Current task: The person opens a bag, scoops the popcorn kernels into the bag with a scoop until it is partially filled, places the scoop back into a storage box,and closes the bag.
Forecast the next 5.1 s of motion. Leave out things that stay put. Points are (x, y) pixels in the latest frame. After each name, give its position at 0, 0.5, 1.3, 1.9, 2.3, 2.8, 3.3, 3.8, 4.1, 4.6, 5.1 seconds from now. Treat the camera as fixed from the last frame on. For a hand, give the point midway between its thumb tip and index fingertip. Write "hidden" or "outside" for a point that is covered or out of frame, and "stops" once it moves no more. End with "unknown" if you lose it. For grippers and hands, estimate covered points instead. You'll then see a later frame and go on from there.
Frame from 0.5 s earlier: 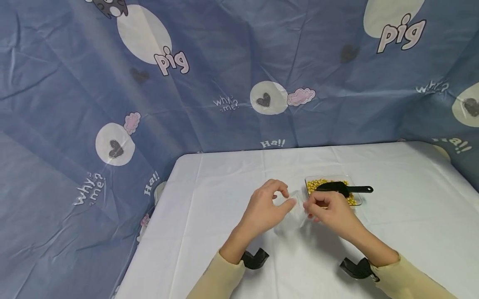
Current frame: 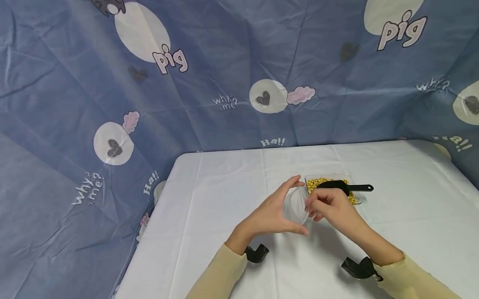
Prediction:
clear plastic zip bag: (296, 207) (294, 206) (287, 201) (284, 197) (279, 196) stops
black plastic scoop: (339, 187) (339, 187) (339, 187) (339, 187) (339, 187) (332, 188) (331, 187) (333, 188) (337, 188) (346, 184) (348, 183)
left hand: (300, 203) (300, 205) (291, 198) (286, 194) (281, 193) stops
right hand: (305, 207) (304, 205) (305, 201) (321, 194) (336, 190) (342, 188) (343, 191) (346, 192) (349, 191) (359, 187) (360, 185)

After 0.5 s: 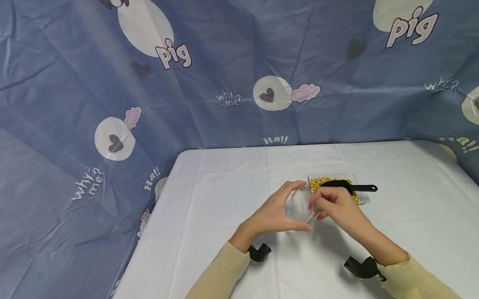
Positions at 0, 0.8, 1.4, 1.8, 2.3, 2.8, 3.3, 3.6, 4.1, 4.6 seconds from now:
clear plastic zip bag: (298, 206) (290, 200) (288, 196) (282, 195) stops
black plastic scoop: (342, 186) (342, 186) (342, 186) (342, 186) (339, 188) (338, 187) (340, 188) (344, 187) (354, 184) (356, 183)
left hand: (304, 204) (295, 198) (289, 193) (285, 192) stops
right hand: (307, 204) (309, 200) (325, 193) (340, 190) (346, 188) (347, 191) (351, 192) (354, 191) (364, 188) (365, 186)

